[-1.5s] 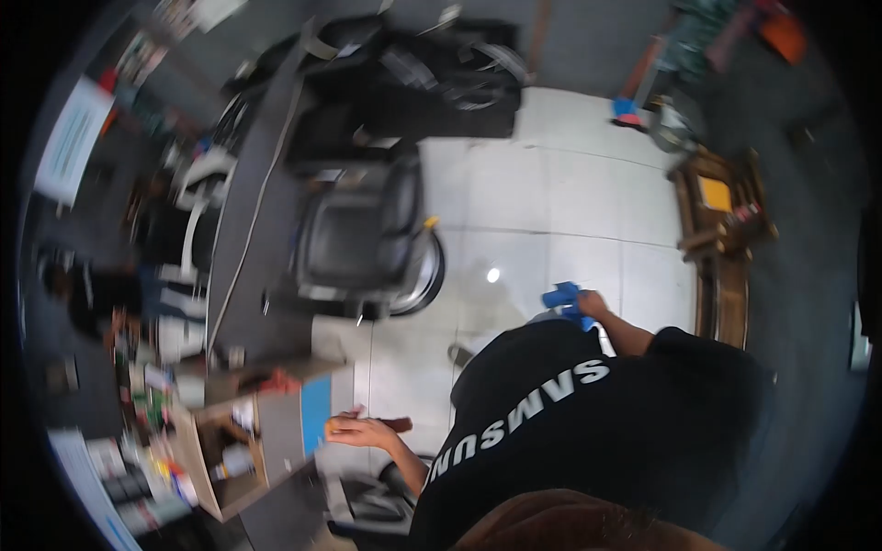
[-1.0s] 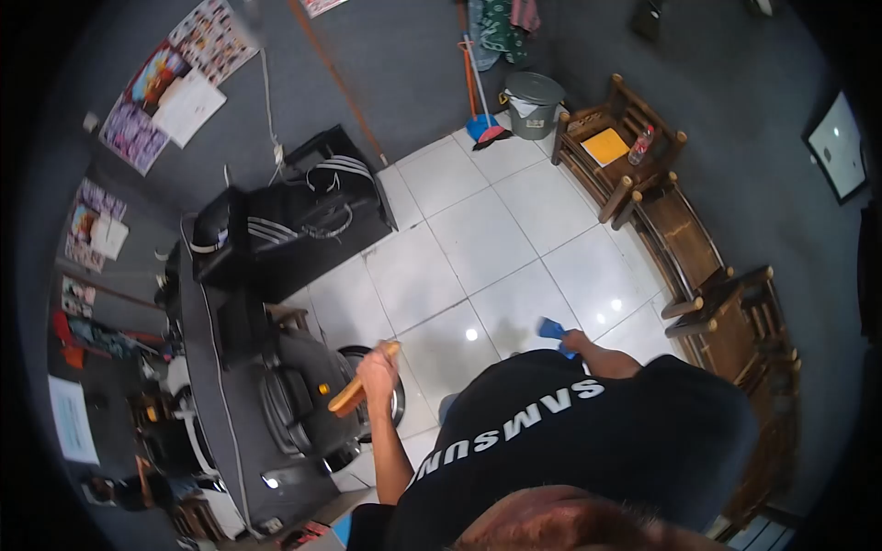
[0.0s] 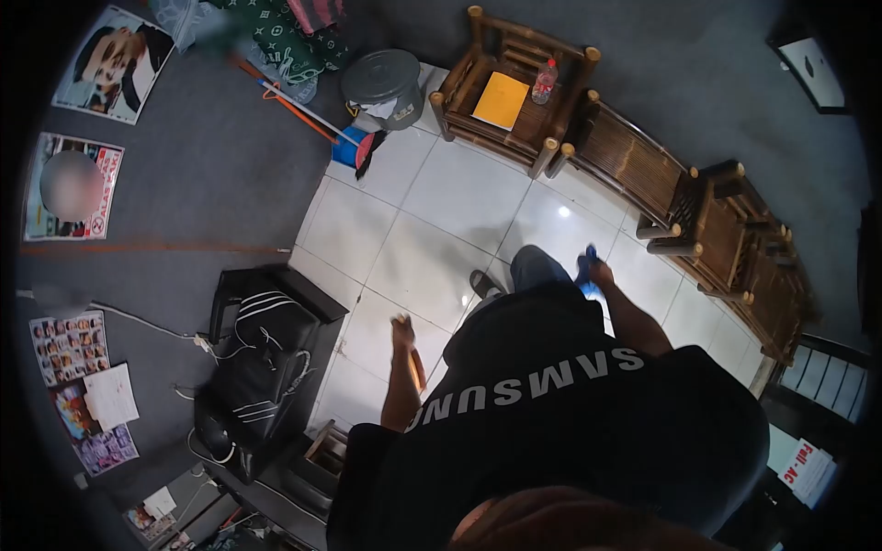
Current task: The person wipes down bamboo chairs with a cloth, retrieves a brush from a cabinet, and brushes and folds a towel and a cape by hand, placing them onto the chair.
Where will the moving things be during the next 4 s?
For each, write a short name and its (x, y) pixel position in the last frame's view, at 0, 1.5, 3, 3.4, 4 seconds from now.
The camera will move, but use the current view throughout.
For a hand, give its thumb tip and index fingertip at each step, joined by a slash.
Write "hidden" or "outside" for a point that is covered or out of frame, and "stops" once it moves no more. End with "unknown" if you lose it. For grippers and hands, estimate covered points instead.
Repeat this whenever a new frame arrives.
wooden brush: (415, 362) (363, 76) hidden outside (330, 40)
blue cloth: (587, 270) (485, 73) hidden (416, 19) (416, 19)
left hand: (411, 318)/(402, 320) (369, 87)/(368, 82) unknown
right hand: (585, 253)/(583, 265) (463, 91)/(461, 93) unknown

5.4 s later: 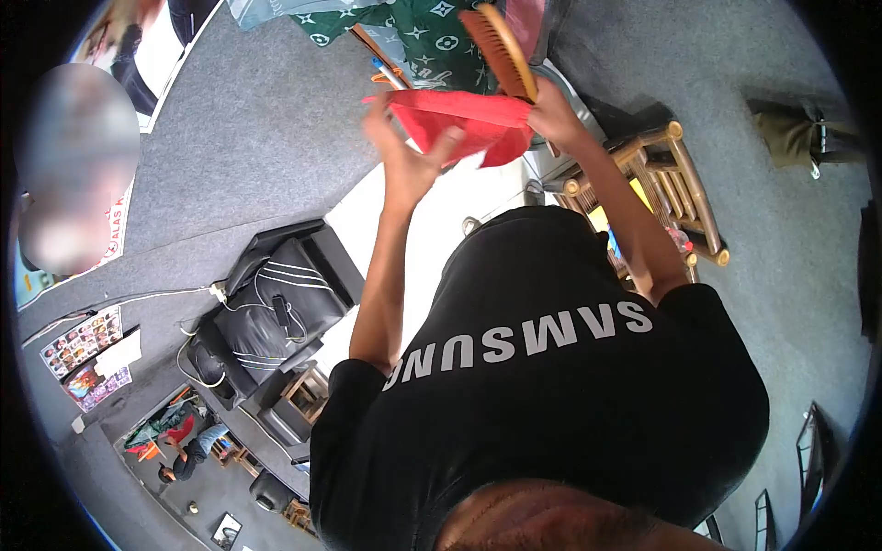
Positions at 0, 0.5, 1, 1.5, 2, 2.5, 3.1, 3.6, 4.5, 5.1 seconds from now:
wooden brush: (513, 69) (508, 100) (467, 161) (476, 104) (513, 98) (544, 92) (615, 135) (672, 192) (766, 202) (667, 222)
red towel: (462, 124) (463, 152) (408, 122) (412, 140) (444, 140) (488, 171) (513, 168) (550, 202) (682, 210) (614, 241)
left hand: (456, 128)/(396, 94) (453, 85)/(457, 111) (349, 75)/(369, 81) (348, 77)/(373, 91) (385, 181)/(430, 165) (450, 174)/(441, 183) (455, 189)/(437, 171) (489, 196)/(486, 188) (625, 192)/(613, 179) (595, 242)/(589, 227)
right hand: (499, 107)/(498, 92) (489, 130)/(489, 111) (489, 169)/(486, 156) (467, 141)/(467, 118) (491, 127)/(497, 129) (522, 122)/(532, 120) (586, 156)/(595, 152) (634, 197)/(640, 191) (748, 203)/(741, 190) (654, 254)/(645, 231)

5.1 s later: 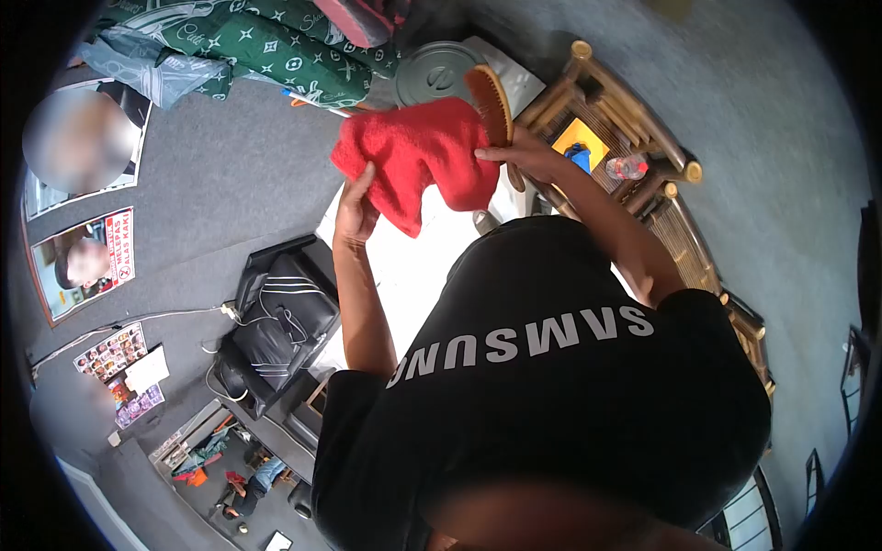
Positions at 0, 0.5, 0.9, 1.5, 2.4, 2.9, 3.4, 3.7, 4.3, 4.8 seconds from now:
wooden brush: (495, 117) (564, 135) (611, 193) (688, 273) (740, 307) (755, 324) (769, 320) (746, 311) (765, 313) (740, 304)
red towel: (418, 154) (471, 180) (520, 211) (634, 260) (710, 300) (721, 304) (719, 301) (716, 302) (722, 301) (698, 286)
left hand: (372, 159)/(387, 151) (408, 179)/(425, 181) (472, 214)/(449, 187) (611, 260)/(612, 249) (721, 280)/(722, 266) (738, 313)/(750, 313) (739, 308)/(744, 298) (746, 314)/(756, 310) (743, 313)/(744, 299) (720, 287)/(714, 275)
right hand: (481, 153)/(480, 137) (534, 162)/(540, 149) (581, 213)/(590, 203) (678, 292)/(688, 275) (738, 334)/(746, 323) (743, 324)/(741, 314) (753, 324)/(748, 318) (733, 320)/(726, 321) (752, 316)/(753, 307) (730, 315)/(726, 296)

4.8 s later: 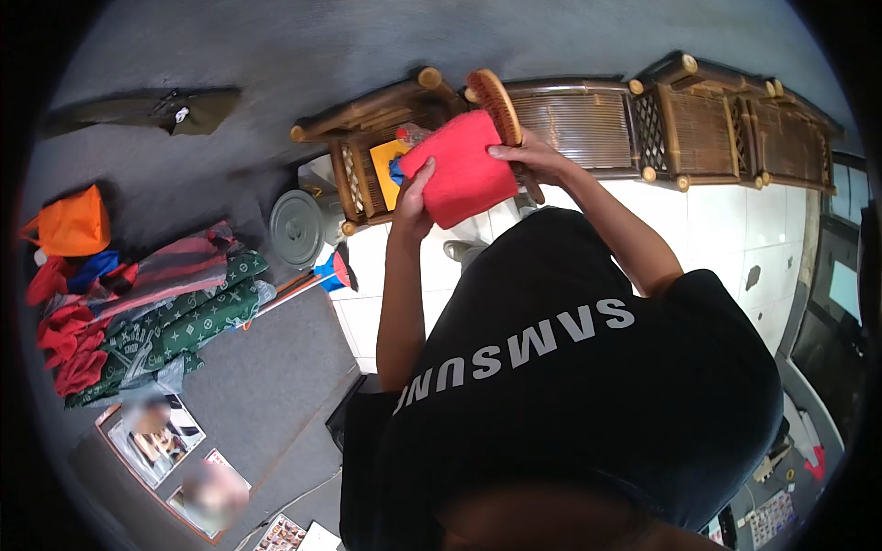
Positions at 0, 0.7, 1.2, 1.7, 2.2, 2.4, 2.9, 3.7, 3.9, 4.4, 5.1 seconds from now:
wooden brush: (502, 118) (555, 138) (552, 131) (541, 197) (493, 167) (475, 210) hidden hidden hidden (393, 234) (281, 300)
red towel: (459, 168) (544, 158) (525, 138) stops
darker red towel: hidden hidden hidden hidden hidden hidden (89, 384) (77, 365) (70, 361) (121, 326) (239, 329)
left hand: (430, 161)/(440, 149) (477, 269)/(474, 267) (476, 289)/(476, 290) (449, 282)/(449, 277) (331, 338)/(352, 340) (245, 353)/(248, 349) (110, 369)/(108, 369) (58, 400)/(60, 402) unknown
right hand: (491, 149)/(486, 134) (547, 156)/(556, 143) (549, 146)/(556, 141) (543, 217)/(552, 203) (498, 193)/(504, 192) (470, 230)/(479, 227) (380, 244)/(387, 233) (325, 234)/(331, 218) (327, 237)/(334, 220) (373, 234)/(387, 215) (293, 298)/(285, 291)

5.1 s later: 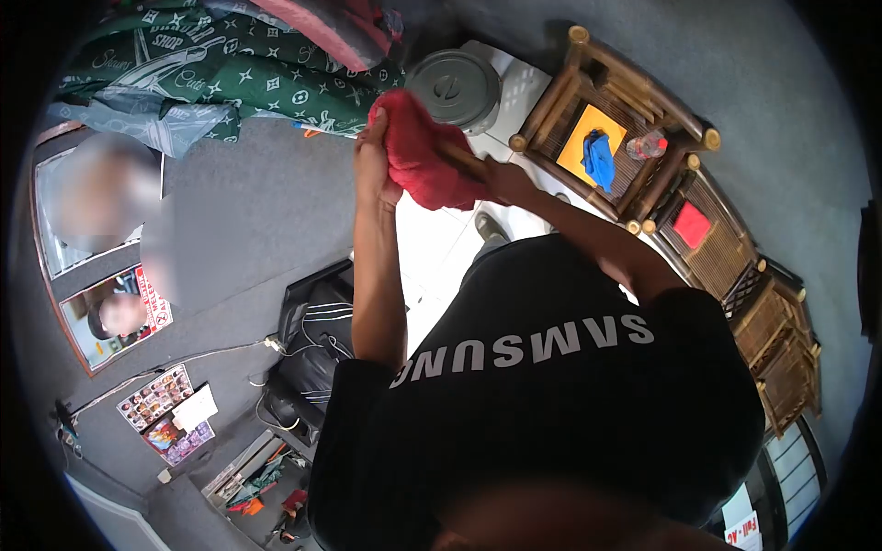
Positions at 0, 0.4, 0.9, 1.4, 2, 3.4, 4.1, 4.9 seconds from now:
wooden brush: (466, 163) (437, 132) (440, 131) (496, 189) (449, 223) (378, 179) (408, 96) (458, 132)
darker red towel: (420, 154) (410, 190) (394, 213) (400, 234) (359, 258) (380, 220) (368, 186) (410, 209)
left hand: (381, 114)/(400, 108) (360, 166)/(380, 152) (342, 185)/(364, 173) (344, 218)/(360, 213) (349, 279)/(346, 267) (369, 231)/(409, 217) (313, 202)/(321, 198) (357, 236)/(362, 232)
right hand: (489, 175)/(481, 158) (457, 164)/(464, 155) (456, 160)/(460, 151) (491, 190)/(497, 183) (460, 231)/(445, 220) (378, 209)/(387, 208) (401, 126)/(411, 113) (450, 164)/(457, 153)

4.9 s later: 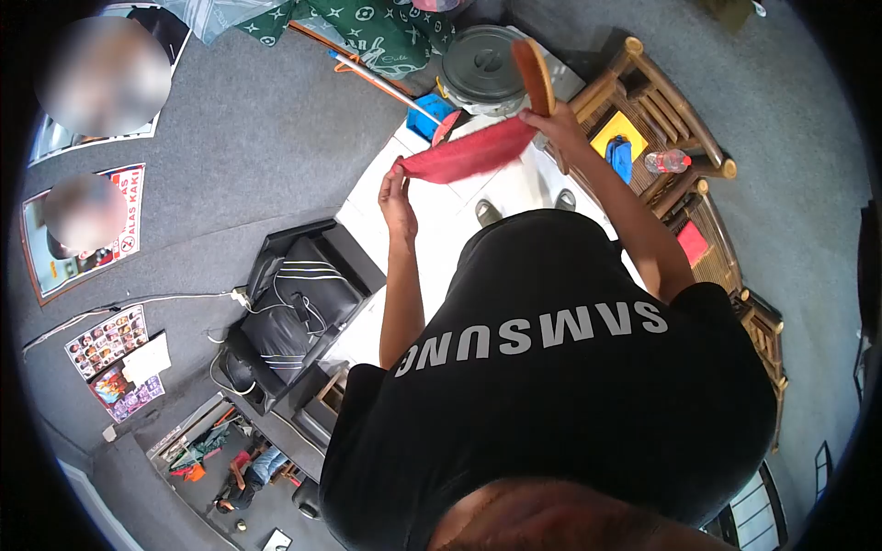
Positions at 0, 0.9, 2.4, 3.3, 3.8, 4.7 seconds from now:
wooden brush: (539, 90) (586, 6) (519, 74) (488, 8) (507, 129) (535, 112)
darker red towel: (469, 153) (440, 77) (466, 142) (403, 132) (402, 139) (491, 166)
left hand: (398, 170)/(404, 168) (320, 100)/(313, 85) (413, 156)/(407, 141) (363, 74)/(374, 82) (355, 91)/(361, 105) (433, 155)/(471, 146)
right hand: (524, 117)/(529, 110) outside (540, 122)/(529, 105) (477, 51)/(496, 30) (502, 144)/(518, 146) (515, 134)/(517, 125)

